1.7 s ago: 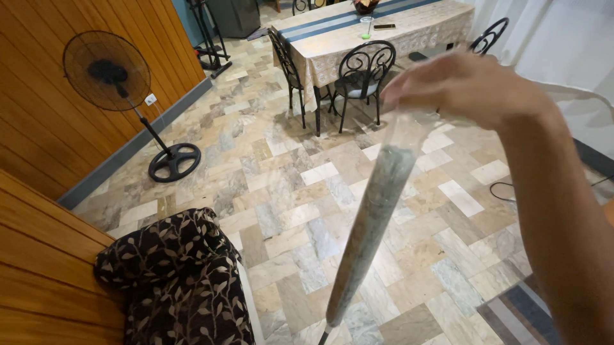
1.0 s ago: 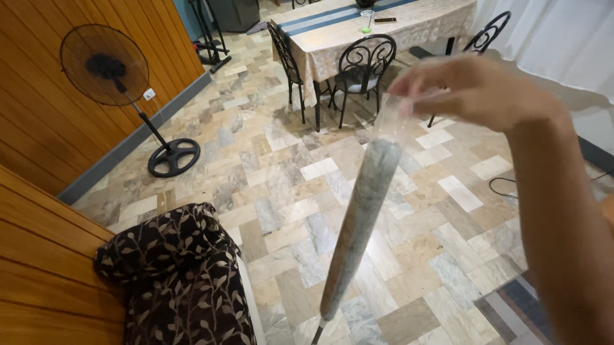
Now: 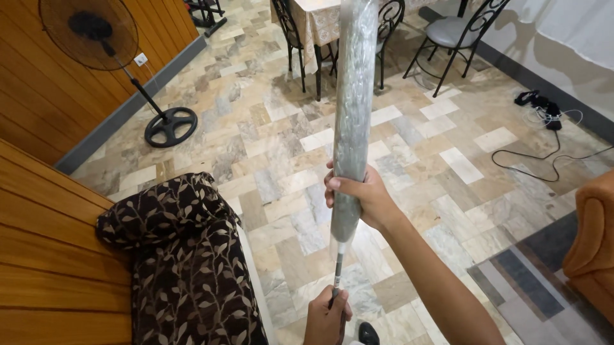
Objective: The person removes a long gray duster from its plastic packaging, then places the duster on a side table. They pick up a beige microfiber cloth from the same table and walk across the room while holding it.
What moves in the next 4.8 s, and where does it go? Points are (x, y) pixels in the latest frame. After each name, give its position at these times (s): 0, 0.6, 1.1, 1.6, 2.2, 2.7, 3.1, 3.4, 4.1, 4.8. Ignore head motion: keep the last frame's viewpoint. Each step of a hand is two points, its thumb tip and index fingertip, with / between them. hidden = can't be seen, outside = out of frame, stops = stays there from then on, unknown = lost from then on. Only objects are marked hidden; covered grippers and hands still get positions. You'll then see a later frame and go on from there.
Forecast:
long gray duster in plastic sleeve: (348, 187) (330, 178) (328, 181) (320, 180) (286, 183) (329, 157) (359, 150) (392, 149) (532, 197) outside
left hand: (344, 293)/(347, 305) (342, 289)/(347, 300) (344, 292)/(349, 301) (341, 283)/(345, 294) (330, 263)/(335, 262) (353, 266)/(357, 264) (370, 266)/(382, 270) (364, 271)/(368, 273) (413, 274)/(401, 280) (514, 292)/(520, 304)
right hand: (333, 184)/(328, 165) (327, 199)/(321, 185) (319, 185)/(311, 176) (342, 208)/(322, 206) (323, 256)/(312, 247) (343, 240)/(339, 239) (372, 233)/(364, 228) (379, 229)/(371, 227) (405, 297)/(419, 302) (488, 329)/(480, 330)

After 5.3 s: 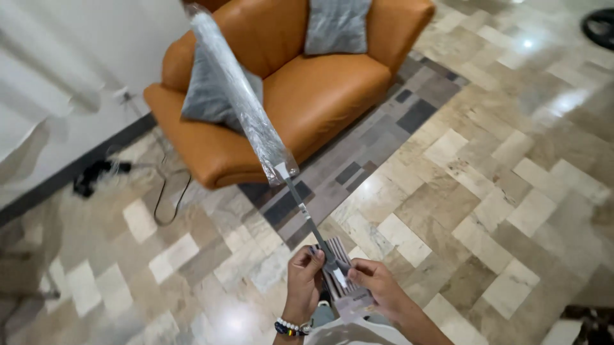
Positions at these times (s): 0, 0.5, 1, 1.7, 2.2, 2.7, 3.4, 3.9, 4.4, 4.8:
long gray duster in plastic sleeve: (272, 153) (298, 104) (421, 77) outside outside outside outside hidden outside outside
left hand: (321, 253)/(324, 256) (316, 210)/(318, 218) (386, 206)/(383, 214) (591, 211)/(601, 208) outside outside outside outside outside outside
right hand: (350, 272)/(348, 280) (329, 252)/(328, 255) (390, 248)/(380, 244) (553, 261)/(541, 254) outside outside outside outside outside outside

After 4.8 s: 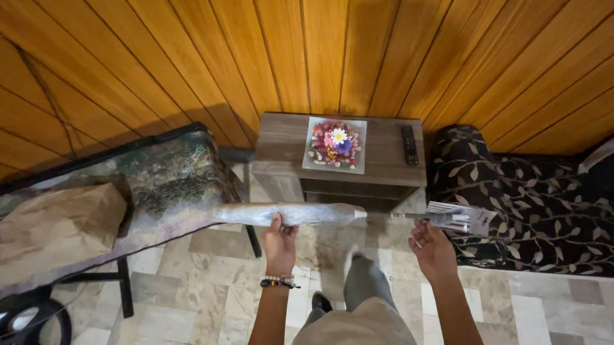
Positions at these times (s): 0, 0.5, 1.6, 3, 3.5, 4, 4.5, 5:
long gray duster in plastic sleeve: (341, 214) (356, 224) (338, 203) (331, 194) (331, 194) (331, 194) (322, 210) (312, 228)
left hand: (275, 218)/(279, 214) (298, 223)/(299, 224) (297, 197)/(292, 204) (294, 191)/(296, 196) (298, 202)/(298, 207) (315, 228)/(312, 219) (313, 260)/(316, 257) (291, 243)/(306, 226)
right hand: (433, 226)/(423, 223) (430, 223)/(425, 221) (391, 212)/(388, 212) (376, 201)/(368, 210) (371, 211)/(370, 211) (348, 237)/(357, 236) (335, 254)/(344, 257) (341, 259)/(340, 249)

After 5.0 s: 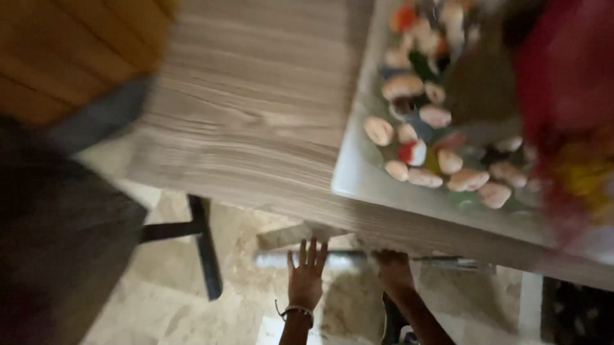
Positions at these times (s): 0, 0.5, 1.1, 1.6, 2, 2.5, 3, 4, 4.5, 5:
long gray duster in plastic sleeve: (363, 259) (417, 268) outside outside outside outside outside (276, 259) (250, 250) outside
brown paper bag with microfiber mop pack: outside outside outside outside outside outside (183, 278) (352, 14) (382, 2) (261, 202)
left hand: (305, 272)/(325, 239) (343, 281)/(338, 269) outside/(350, 335) outside outside outside outside (216, 316)/(221, 295) (187, 325)/(201, 305) outside/(99, 322)
right hand: (382, 266)/(374, 251) (442, 279)/(439, 282) (499, 287)/(493, 275) (561, 342)/(549, 322) outside outside (121, 210)/(112, 144) outside/(552, 14) outside/(601, 59) (337, 187)/(328, 158)

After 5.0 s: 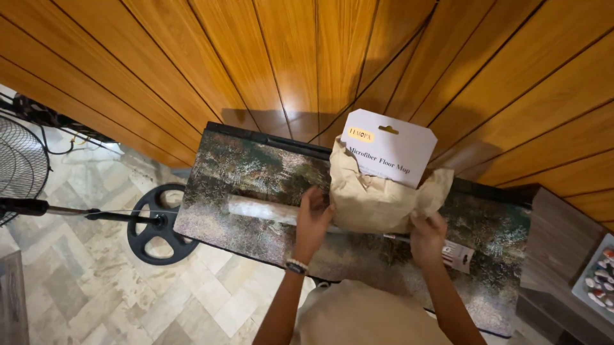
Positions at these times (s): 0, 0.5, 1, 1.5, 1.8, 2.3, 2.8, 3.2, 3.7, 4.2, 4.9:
brown paper bag with microfiber mop pack: (384, 190) (367, 187) (387, 192) (352, 226) (282, 267) outside outside outside outside outside outside
left hand: (335, 205)/(317, 186) (328, 188)/(310, 158) (357, 187)/(344, 170) (332, 224)/(326, 191) (254, 246)/(257, 218) outside outside outside outside outside outside
right hand: (415, 213)/(419, 198) (426, 200)/(420, 181) (420, 196)/(420, 183) (401, 204)/(395, 196) (325, 221)/(316, 213) outside/(154, 280) outside outside outside outside outside

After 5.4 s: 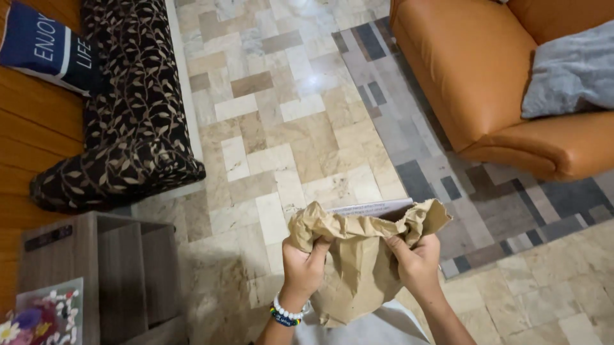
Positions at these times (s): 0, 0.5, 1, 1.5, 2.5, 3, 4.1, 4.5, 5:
brown paper bag with microfiber mop pack: (361, 259) (337, 181) (288, 83) (269, 7) outside outside outside outside outside
left hand: (329, 236)/(328, 226) (304, 157)/(304, 154) (260, 66)/(260, 73) outside/(256, 2) outside outside outside outside outside
right hand: (392, 237)/(393, 242) (371, 169)/(369, 171) (317, 72)/(316, 71) (264, 37)/outside outside outside outside outside outside

